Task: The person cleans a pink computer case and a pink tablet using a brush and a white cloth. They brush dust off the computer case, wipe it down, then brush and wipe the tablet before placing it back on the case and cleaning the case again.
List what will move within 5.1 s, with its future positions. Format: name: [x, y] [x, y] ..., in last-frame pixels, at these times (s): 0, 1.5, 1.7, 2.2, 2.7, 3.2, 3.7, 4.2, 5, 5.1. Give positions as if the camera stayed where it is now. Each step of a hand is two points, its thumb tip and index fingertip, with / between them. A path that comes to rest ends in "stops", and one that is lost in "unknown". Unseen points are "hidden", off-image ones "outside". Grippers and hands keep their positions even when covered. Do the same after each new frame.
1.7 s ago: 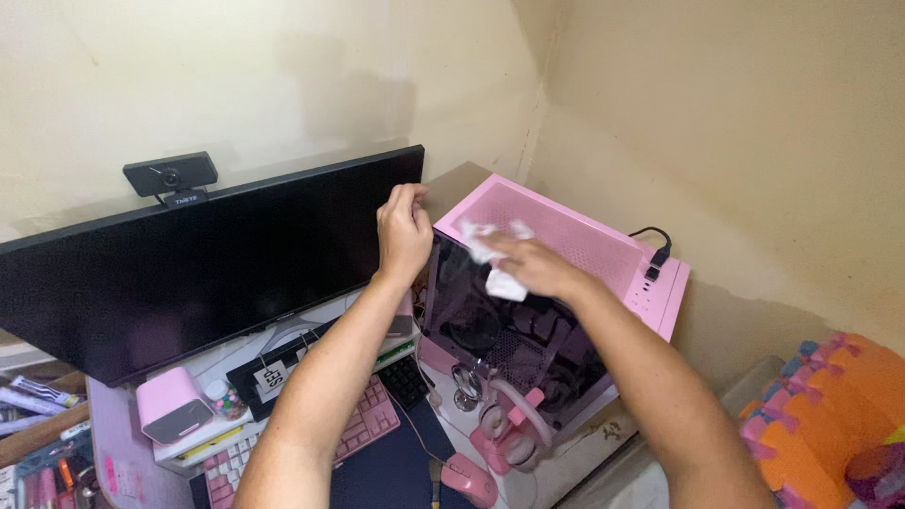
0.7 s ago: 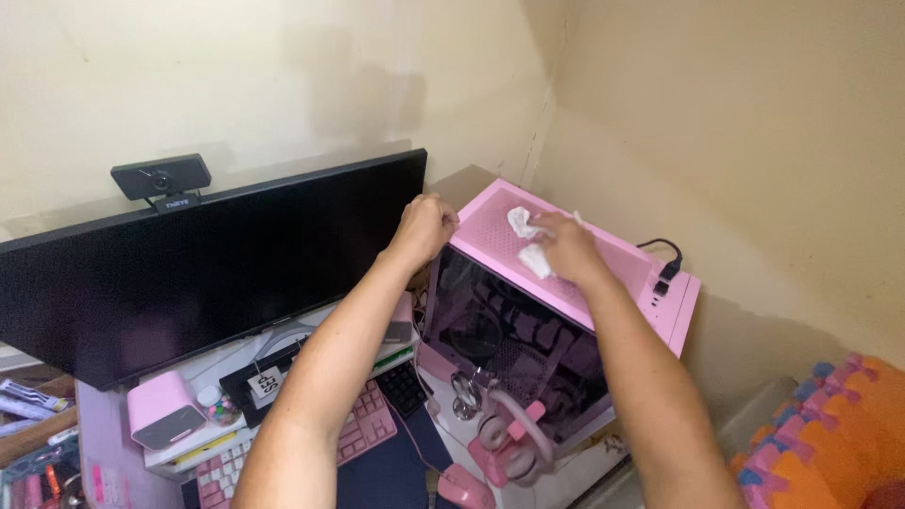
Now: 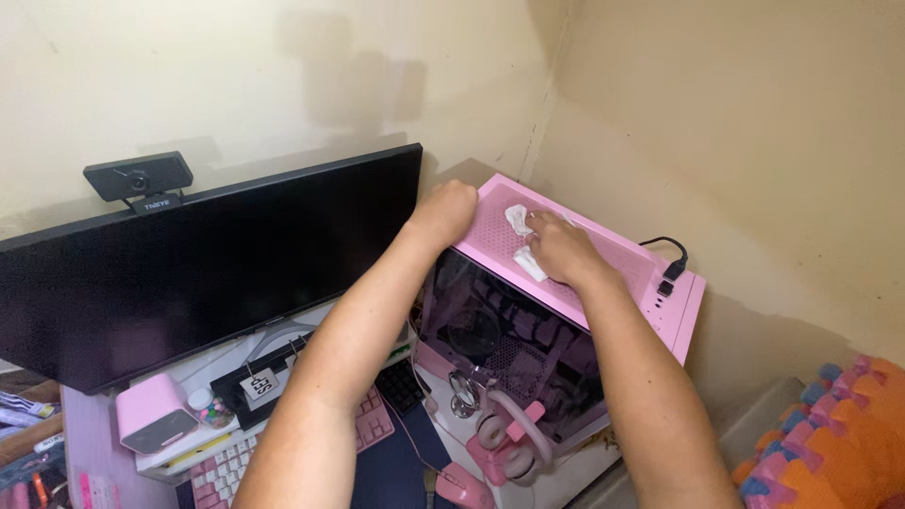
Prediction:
white cloth: [527, 242] [515, 219] [503, 212] [584, 254] [588, 338] [580, 419] outside outside [428, 443] [434, 430]
left hand: [462, 202]/[464, 206] [419, 194]/[413, 195] [418, 206]/[405, 216] [512, 253]/[520, 230] [535, 289]/[534, 252] [475, 405]/[483, 370] outside outside [425, 467]/[437, 442] [429, 466]/[442, 435]
right hand: [529, 239]/[526, 217] [501, 208]/[517, 191] [480, 207]/[500, 184] [552, 241]/[580, 220] [562, 337]/[591, 300] [597, 428]/[593, 385] outside [433, 507]/[436, 492] [427, 460]/[429, 443] [434, 449]/[431, 430]

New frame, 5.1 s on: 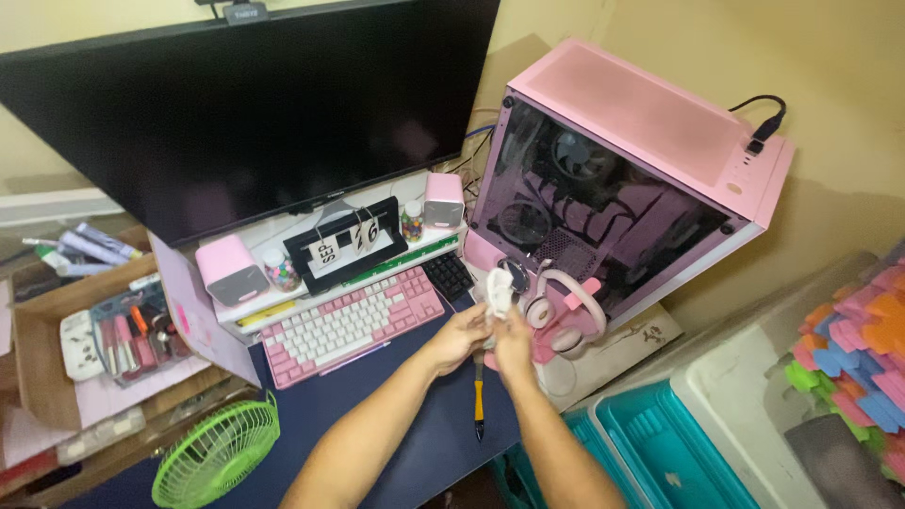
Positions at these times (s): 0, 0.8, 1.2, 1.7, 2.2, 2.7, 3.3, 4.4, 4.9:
white cloth: [496, 300] [602, 288] [597, 279] [552, 295] [464, 348] [528, 285] [501, 299] [446, 354] [429, 362]
pink headphones with stand: [560, 312] [563, 307] [563, 305] [519, 316] [432, 358] [425, 359] [427, 346] [393, 363] [381, 369]
small chrome stand mirror: [515, 276] [515, 276] [515, 276] [515, 276] [515, 276] [509, 272] [505, 269] [433, 323] [413, 329]
left hand: [493, 328]/[504, 305] [577, 308]/[573, 287] [572, 297]/[574, 289] [523, 304]/[526, 289] [428, 359]/[435, 339] [419, 362]/[428, 340] [424, 347]/[426, 330] [383, 361]/[389, 343] [366, 368]/[375, 351]
right hand: [496, 317]/[492, 301] [606, 302]/[610, 297] [599, 293]/[603, 285] [554, 306]/[557, 293] [471, 348]/[467, 337] [522, 284]/[536, 270] [511, 278]/[524, 268] [445, 326]/[449, 314] [423, 336]/[427, 324]

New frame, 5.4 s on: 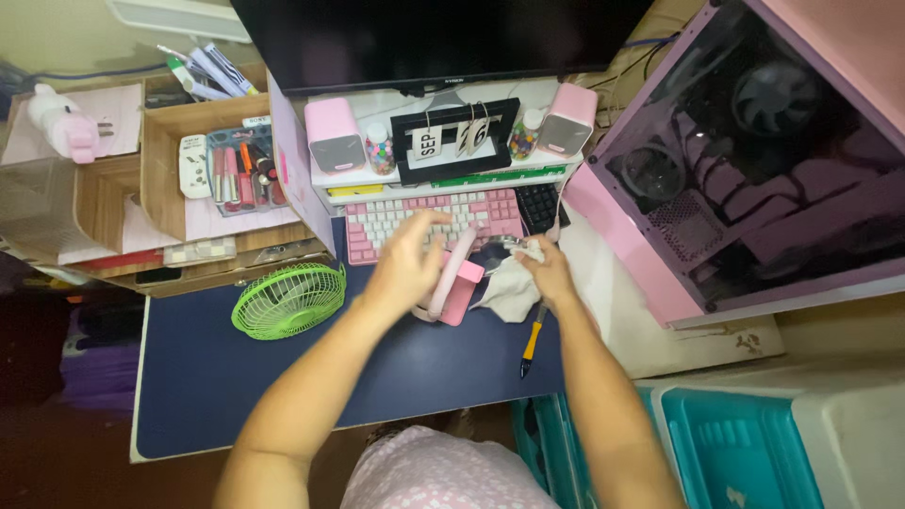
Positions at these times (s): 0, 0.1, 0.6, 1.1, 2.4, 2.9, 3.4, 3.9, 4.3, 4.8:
white cloth: [511, 288] [506, 291] [573, 275] [750, 56] [736, 42] [660, 121] [653, 187] [725, 140] [658, 250] [852, 165]
left hand: [438, 238]/[445, 223] [473, 254]/[482, 236] [558, 291]/[570, 270] [579, 265]/[590, 247] [586, 166]/[589, 148] [601, 164]/[609, 149] [599, 175]/[607, 162] [627, 180]/[640, 165] [630, 194]/[647, 182] [649, 205]/[664, 189]
right hand: [515, 257]/[517, 247] [512, 260]/[514, 249] [567, 250]/[585, 235] [720, 48]/[735, 3] [713, 47]/outside [634, 135]/[636, 88] [640, 195]/[644, 165] [692, 156]/[701, 132] [628, 249]/[630, 245] [815, 157]/[816, 147]

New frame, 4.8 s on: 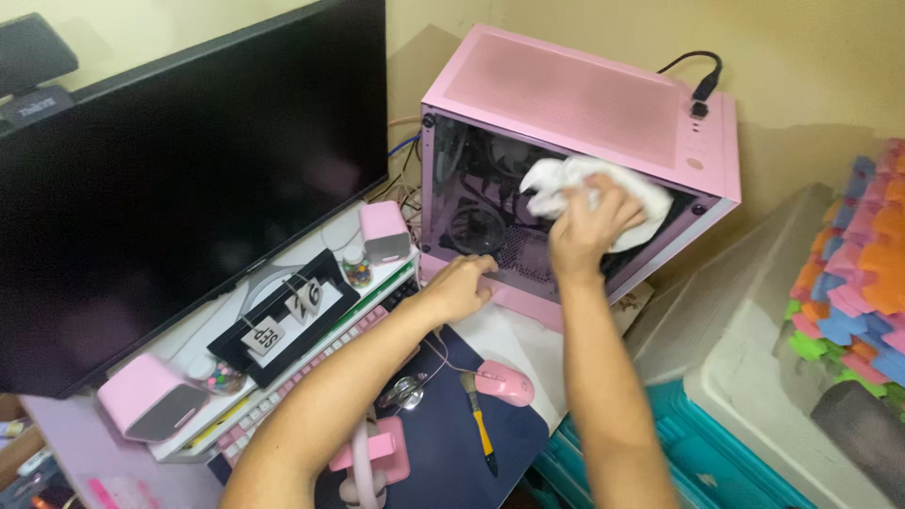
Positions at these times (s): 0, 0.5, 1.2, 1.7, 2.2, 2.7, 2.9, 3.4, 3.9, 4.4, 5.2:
white cloth: [597, 198] [547, 301] [554, 259] [619, 207] [601, 248] [587, 302] [661, 228] [624, 302] [722, 221] [647, 287] [671, 247]
left hand: [490, 294]/[492, 271] [507, 302]/[512, 284] [548, 290]/[561, 257] [561, 258]/[559, 230] [562, 255]/[560, 236] [564, 267]/[568, 252] [582, 262]/[591, 239] [619, 266]/[653, 222] [666, 251]/[718, 206] [672, 248]/[740, 207] [668, 245]/[732, 205]
right hand: [572, 203]/[567, 196] [530, 302]/[533, 292] [558, 283]/[578, 260] [648, 217]/[664, 185] [611, 249]/[606, 240] [598, 304]/[596, 293] [669, 249]/[682, 230] [628, 307]/[638, 296] [744, 224]/[749, 203] [674, 269]/[648, 262] [679, 240]/[645, 237]

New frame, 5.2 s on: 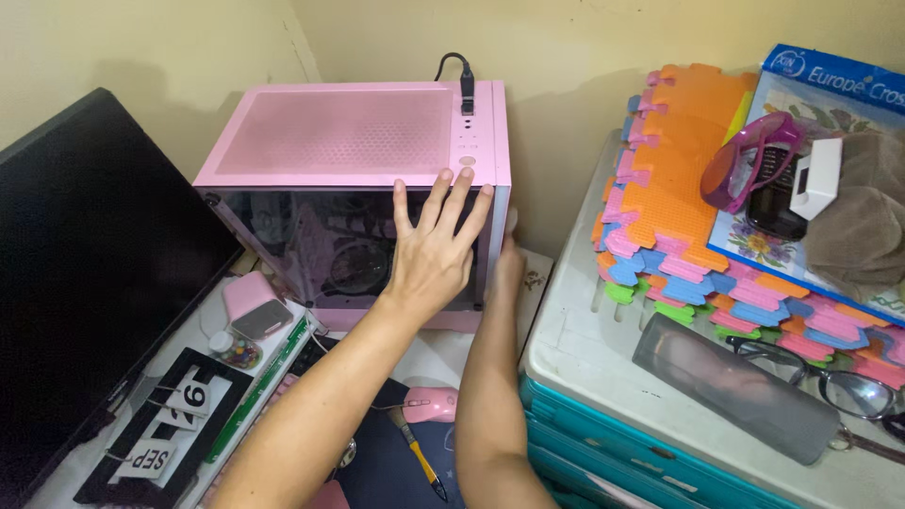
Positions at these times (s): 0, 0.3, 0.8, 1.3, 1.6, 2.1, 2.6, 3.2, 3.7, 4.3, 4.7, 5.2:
white cloth: [511, 223] [524, 175] [523, 122] [508, 114] [511, 126] [515, 144] [516, 156] hidden hidden hidden [482, 325] [529, 149]
left hand: [461, 241]/[488, 189] [464, 238]/[488, 187] [454, 235]/[483, 181] [444, 228]/[471, 169] [444, 225]/[475, 167] [442, 224]/[471, 166] [443, 225]/[472, 165] [441, 225]/[474, 167] [447, 230]/[471, 171] [456, 226]/[474, 167] [448, 229]/[474, 170] [453, 232]/[478, 175]
right hand: [511, 216]/[489, 221] [532, 188]/[503, 178] [523, 143]/[497, 136] [524, 135]/[490, 127] [511, 156]/[487, 157] [514, 161]/[490, 157] [511, 173]/[489, 168] [503, 185]/[484, 181] [500, 238]/[490, 234] [515, 227]/[504, 216] [499, 292]/[490, 291] [533, 190]/[510, 180]

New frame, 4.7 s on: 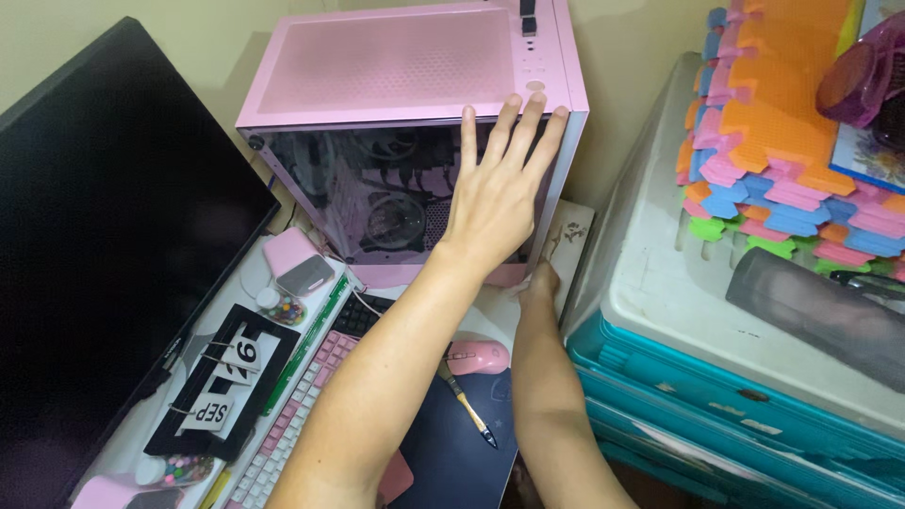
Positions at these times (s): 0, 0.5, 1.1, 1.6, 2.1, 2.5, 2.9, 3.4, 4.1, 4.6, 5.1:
white cloth: [526, 286] [598, 86] [534, 272] [596, 123] [464, 157] [347, 183] [348, 250] [359, 277] [414, 252] [447, 268] [546, 281]
left hand: [521, 178]/[560, 105] [528, 181]/[564, 110] [531, 188]/[564, 120] [526, 203]/[546, 142] [344, 259]/[344, 204] [256, 291]/[258, 265] [260, 311]/[259, 280] [280, 310]/[283, 285] [335, 311]/[340, 288] [336, 315]/[341, 295] [357, 335]/[363, 309]
right hand: [544, 251]/[533, 251] [603, 133]/[572, 124] [554, 218]/[545, 205] [580, 147]/[589, 124] [427, 195]/[429, 147] [347, 231]/[301, 201] [361, 282]/[325, 265] [368, 295]/[358, 285] [408, 289]/[396, 278] [443, 302]/[441, 295] [508, 294]/[513, 293]

